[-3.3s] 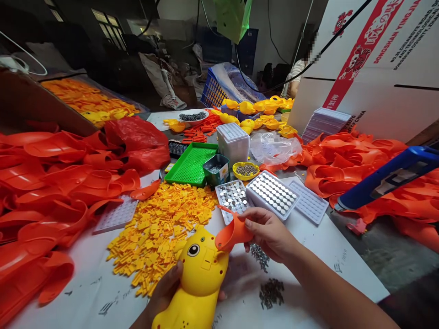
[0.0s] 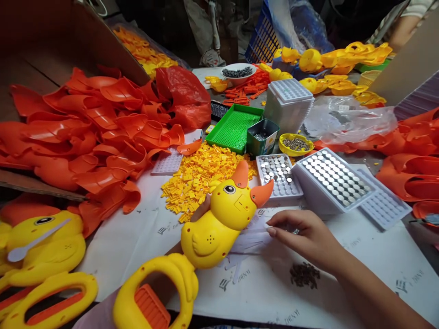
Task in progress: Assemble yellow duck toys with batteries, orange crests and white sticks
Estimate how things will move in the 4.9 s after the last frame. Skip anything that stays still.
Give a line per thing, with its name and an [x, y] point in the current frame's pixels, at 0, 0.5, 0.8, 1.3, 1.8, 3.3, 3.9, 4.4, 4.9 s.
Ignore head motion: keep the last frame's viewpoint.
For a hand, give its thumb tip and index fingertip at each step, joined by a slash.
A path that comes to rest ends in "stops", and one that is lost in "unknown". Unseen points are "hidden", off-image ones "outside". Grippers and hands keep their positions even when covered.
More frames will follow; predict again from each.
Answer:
yellow duck toy with loop handle: hidden hidden hidden [226, 255] [234, 264] [236, 273] [253, 271] [260, 270] [263, 270]
orange plastic crest: hidden hidden hidden [263, 188] [258, 185] [259, 189] [260, 197] [262, 200] [265, 204]
white plastic stick with round end: hidden [280, 232] [284, 233] [321, 210] [324, 245] [290, 272] [276, 268] [269, 279] [269, 278]
right hand: [269, 227]/[268, 230] [273, 244]/[270, 230] [259, 244]/[261, 236] [297, 212]/[301, 209] [281, 235]/[287, 234] [276, 241]/[274, 223] [280, 243]/[274, 194] [279, 250]/[255, 213] [280, 247]/[262, 214]

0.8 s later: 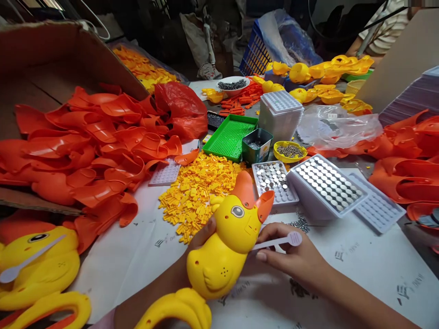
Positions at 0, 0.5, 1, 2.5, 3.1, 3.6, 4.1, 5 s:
yellow duck toy with loop handle: hidden [221, 267] [229, 275] [230, 281] [248, 279] [253, 278] [255, 278] [175, 249]
orange plastic crest: hidden [255, 198] [250, 195] [249, 199] [252, 206] [251, 210] [253, 213] [177, 179]
white plastic stick with round end: [279, 241] [311, 217] [315, 253] [280, 277] [270, 276] [260, 285] [259, 284] [167, 230]
right hand: [256, 253]/[258, 245] [291, 219]/[294, 216] [277, 243]/[282, 243] [271, 250]/[269, 231] [276, 252]/[270, 202] [273, 259]/[251, 222] [275, 256]/[257, 222] [275, 240]/[264, 220]

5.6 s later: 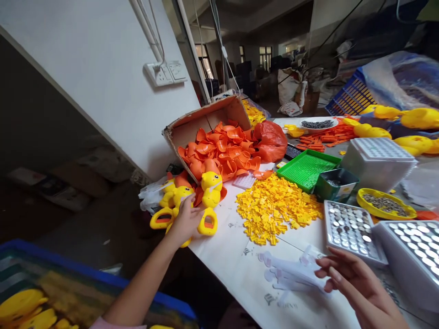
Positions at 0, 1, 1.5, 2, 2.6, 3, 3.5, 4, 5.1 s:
orange plastic crest: [204, 168] [213, 165] stops
yellow duck toy with loop handle: hidden outside outside [169, 318] [309, 226] [291, 271] [277, 250] [297, 263] [298, 264]
right hand: [332, 266]/[327, 251] [332, 271]/[327, 259] [330, 269]/[325, 262] [326, 272]/[320, 266] [356, 284]/[347, 239] [364, 266]/[357, 252] [327, 246]/[335, 230] [347, 260]/[351, 259] [351, 244]/[346, 231]

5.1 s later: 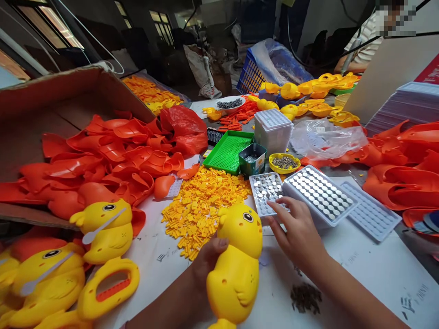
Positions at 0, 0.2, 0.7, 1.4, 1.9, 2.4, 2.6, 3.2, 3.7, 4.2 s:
yellow duck toy with loop handle: [233, 281] [232, 278] [231, 280] [235, 276] [240, 280] [243, 285] [239, 282] [242, 285] [232, 279] [236, 241]
left hand: [227, 243]/[252, 244] [224, 241]/[250, 244] [225, 244]/[250, 245] [229, 243]/[251, 240] [236, 251]/[254, 233] [237, 256]/[253, 226] [233, 255]/[252, 231] [239, 263]/[247, 222] [231, 245]/[257, 231] [220, 225]/[221, 211]
right hand: [273, 216]/[268, 206] [264, 210]/[262, 196] [271, 208]/[267, 209] [263, 232]/[262, 240] [260, 236]/[263, 239] [263, 239]/[268, 226] [264, 239]/[265, 232] [272, 244]/[268, 221] [273, 265]/[266, 233] [277, 277]/[263, 260]

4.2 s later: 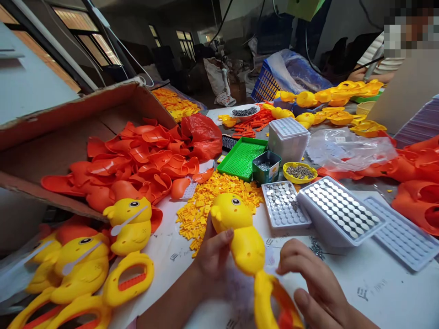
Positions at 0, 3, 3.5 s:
yellow duck toy with loop handle: [247, 249] hidden [215, 284]
small yellow battery cover: hidden [268, 264] [281, 240]
right hand: [291, 292]/[276, 272] [271, 264]/[263, 249] [277, 245]/[278, 235]

